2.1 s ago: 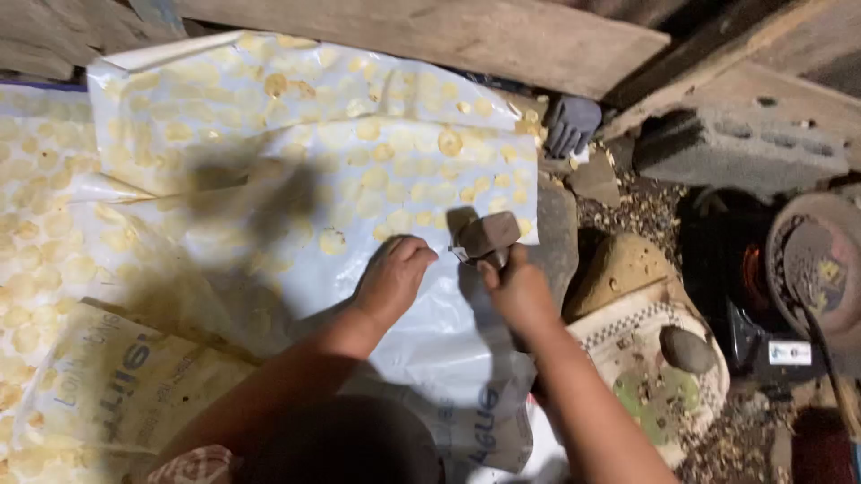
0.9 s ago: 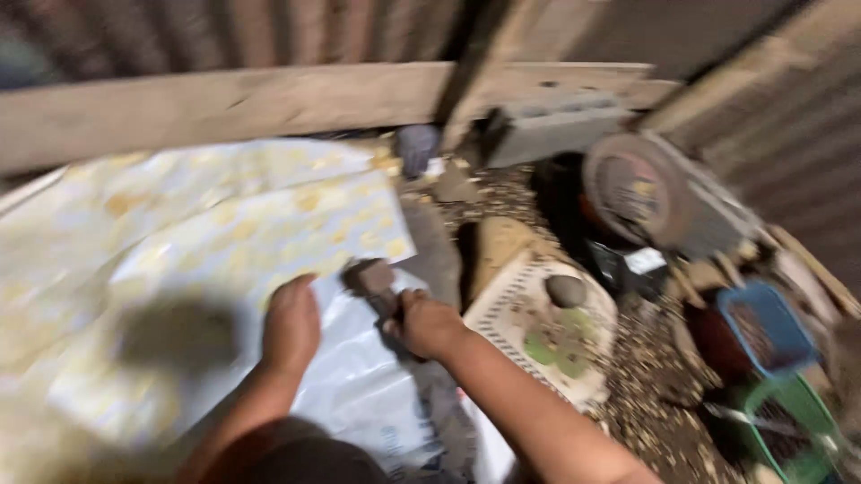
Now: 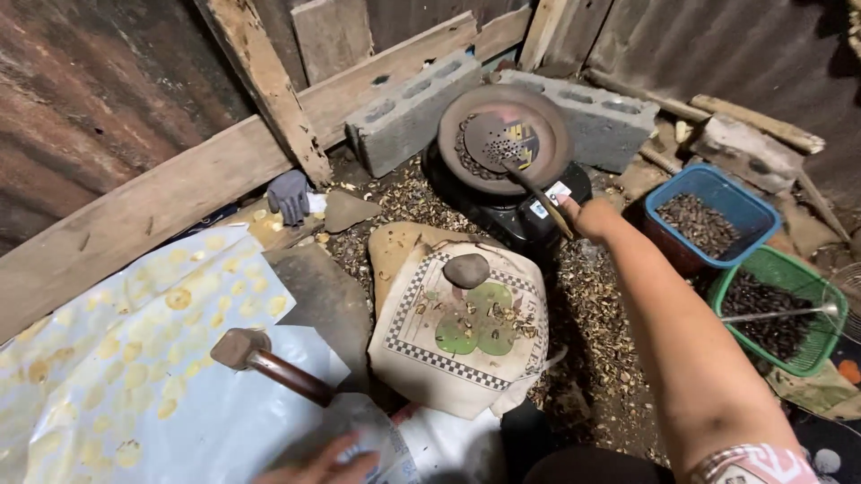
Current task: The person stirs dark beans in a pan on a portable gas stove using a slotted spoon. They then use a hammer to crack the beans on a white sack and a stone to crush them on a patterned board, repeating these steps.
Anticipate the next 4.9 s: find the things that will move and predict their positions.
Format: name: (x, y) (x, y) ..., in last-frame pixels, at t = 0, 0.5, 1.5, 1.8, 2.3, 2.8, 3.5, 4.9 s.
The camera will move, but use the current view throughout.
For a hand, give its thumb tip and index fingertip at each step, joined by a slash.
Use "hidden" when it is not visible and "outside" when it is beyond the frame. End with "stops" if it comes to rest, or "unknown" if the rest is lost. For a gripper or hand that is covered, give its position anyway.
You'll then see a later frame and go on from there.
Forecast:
slotted metal spoon: (511, 167) (562, 132) (513, 173) (519, 145) (535, 156) (519, 152) (564, 126) (522, 151)
right hand: (562, 201)/(586, 228) (599, 188)/(594, 160) (549, 207)/(541, 202) (555, 200)/(557, 185) (566, 203)/(567, 191) (565, 213)/(560, 191) (589, 189)/(592, 161) (553, 202)/(556, 188)

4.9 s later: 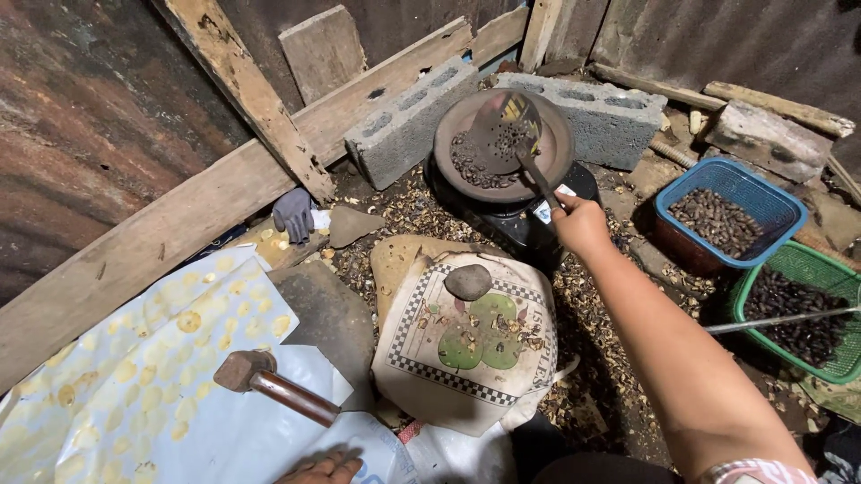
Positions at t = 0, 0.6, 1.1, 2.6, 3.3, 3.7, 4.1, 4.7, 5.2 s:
slotted metal spoon: (521, 157) (513, 168) (512, 173) (522, 183) (493, 190) (524, 167) stops
round grey stone: (467, 282) (467, 282) (467, 282) (467, 282) (467, 282) (467, 282) (467, 282) (482, 308) (476, 319)
left hand: outside/(357, 463) outside/(358, 458) outside/(356, 454) outside/(372, 476) (398, 230)/(423, 230) (393, 312)/(404, 307) (435, 332)/(441, 323) (459, 335)/(454, 328) (445, 333)/(441, 327)
right hand: (553, 210)/(557, 195) (564, 218)/(556, 210) (565, 218)/(567, 212) (581, 235)/(584, 227) (575, 257)/(575, 240) (508, 232)/(505, 218) (503, 315)/(499, 306) (478, 325)/(482, 294) (470, 328)/(476, 303)

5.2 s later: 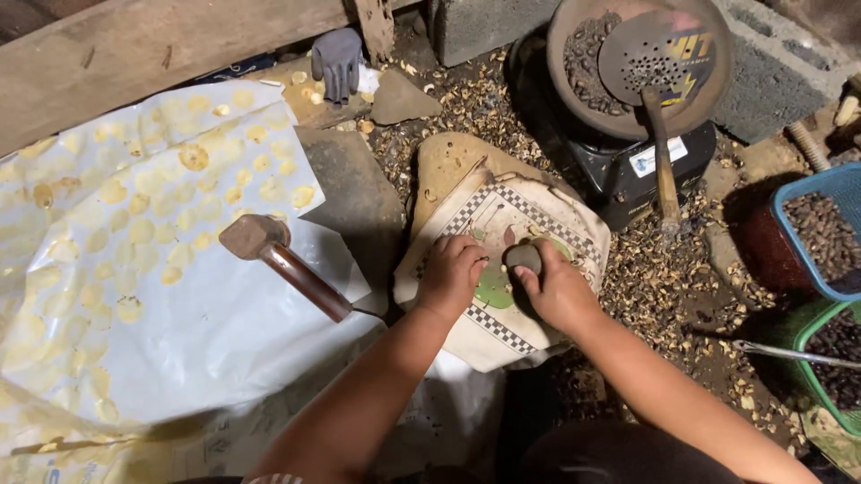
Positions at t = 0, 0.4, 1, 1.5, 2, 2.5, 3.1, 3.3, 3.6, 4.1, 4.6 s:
metal hammer with brown handle: (282, 262) (282, 262) (282, 262) (282, 262) (282, 262) (282, 262) (282, 262) (282, 262) (282, 262) (307, 258) (227, 223)
round grey stone: (523, 258) (503, 251) (499, 247) (493, 238) (532, 220) (540, 229) (548, 238) stops
left hand: (486, 264)/(484, 256) (477, 265)/(473, 249) (474, 254)/(471, 244) (469, 261)/(465, 244) (460, 260)/(460, 243) (456, 240)/(456, 234) (468, 250)/(477, 249) (402, 197)/(421, 193) (117, 253)/(119, 244) (168, 292)/(174, 278) (212, 252)/(190, 229)
right hand: (519, 268)/(534, 242) (501, 273)/(508, 240) (498, 266)/(505, 230) (488, 260)/(493, 227) (530, 247)/(525, 211) (508, 248)/(507, 241) (495, 260)/(495, 242) (532, 223)/(534, 211) (305, 276)/(316, 253) (294, 276)/(322, 264) (207, 249)/(225, 254)

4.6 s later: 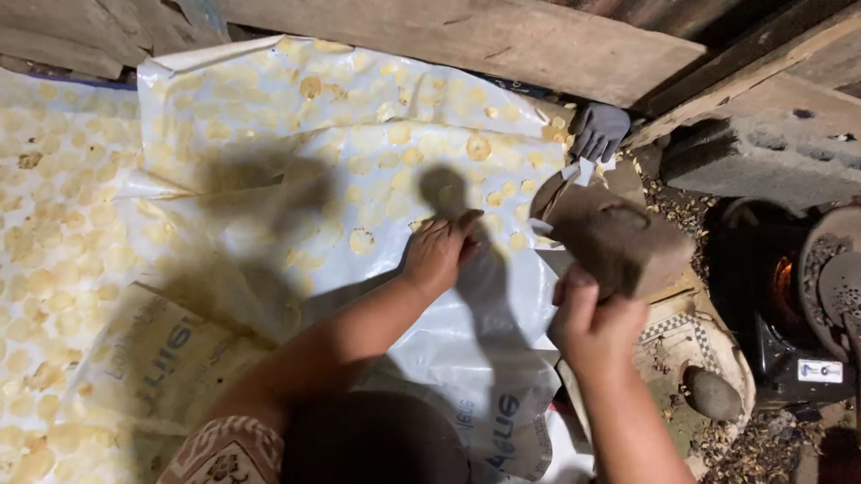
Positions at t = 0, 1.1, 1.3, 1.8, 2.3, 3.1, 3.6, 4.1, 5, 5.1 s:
metal hammer with brown handle: (605, 269) (565, 245) (474, 255) (466, 259) (458, 251) (407, 213) (447, 299) (532, 281) (534, 296) (534, 296)
white plastic sheet with yellow chips: (397, 255) (397, 255) (397, 255) (397, 255) (397, 255) (362, 270) (368, 272) (395, 250) (387, 249) (383, 247)
left hand: (474, 245)/(475, 218) (448, 245)/(448, 215) (416, 256)/(414, 237) (389, 243)/(393, 235) (365, 235)/(363, 208) (332, 245)/(327, 215) (355, 249)/(338, 211) (400, 217)/(366, 174) (161, 186)/(156, 184) (152, 186)/(151, 179)
right hand: (566, 275)/(562, 283) (524, 253)/(526, 250) (462, 268)/(486, 262) (455, 260)/(487, 242) (447, 261)/(471, 248) (390, 222)/(420, 211) (433, 310)/(460, 293) (519, 291)/(546, 287) (600, 199)/(594, 202) (588, 181)/(580, 189)

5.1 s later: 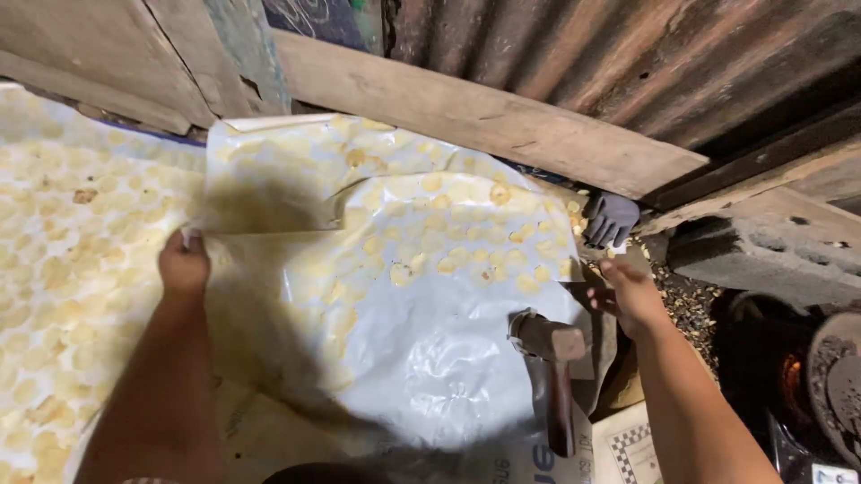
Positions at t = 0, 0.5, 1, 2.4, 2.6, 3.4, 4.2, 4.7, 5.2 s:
slotted metal spoon: (848, 397) (848, 397) (848, 397) outside outside outside outside outside outside
white plastic sheet with yellow chips: (404, 302) (400, 279) (539, 330) stops
left hand: (200, 229)/(199, 223) (145, 192)/(159, 206) (180, 188)/(138, 176) unknown
right hand: (609, 261)/(601, 267) (611, 232)/(609, 237) (636, 297)/(634, 299) outside outside outside outside outside outside

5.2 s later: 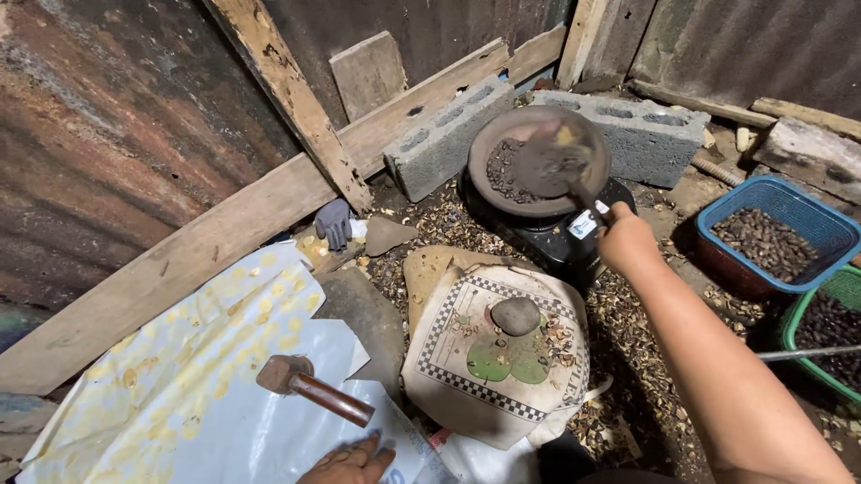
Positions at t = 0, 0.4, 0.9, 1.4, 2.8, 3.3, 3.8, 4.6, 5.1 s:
slotted metal spoon: (572, 183) (574, 159) (568, 159) (559, 178) (571, 161) (575, 166) (564, 182) (584, 166) (546, 184)
right hand: (605, 226)/(613, 214) (607, 221)/(613, 209) (605, 230)/(603, 216) (586, 230)/(593, 221) (602, 231)/(606, 219) (599, 234)/(602, 221) (596, 230)/(600, 225) (608, 223)/(615, 218) (592, 239)/(593, 235)

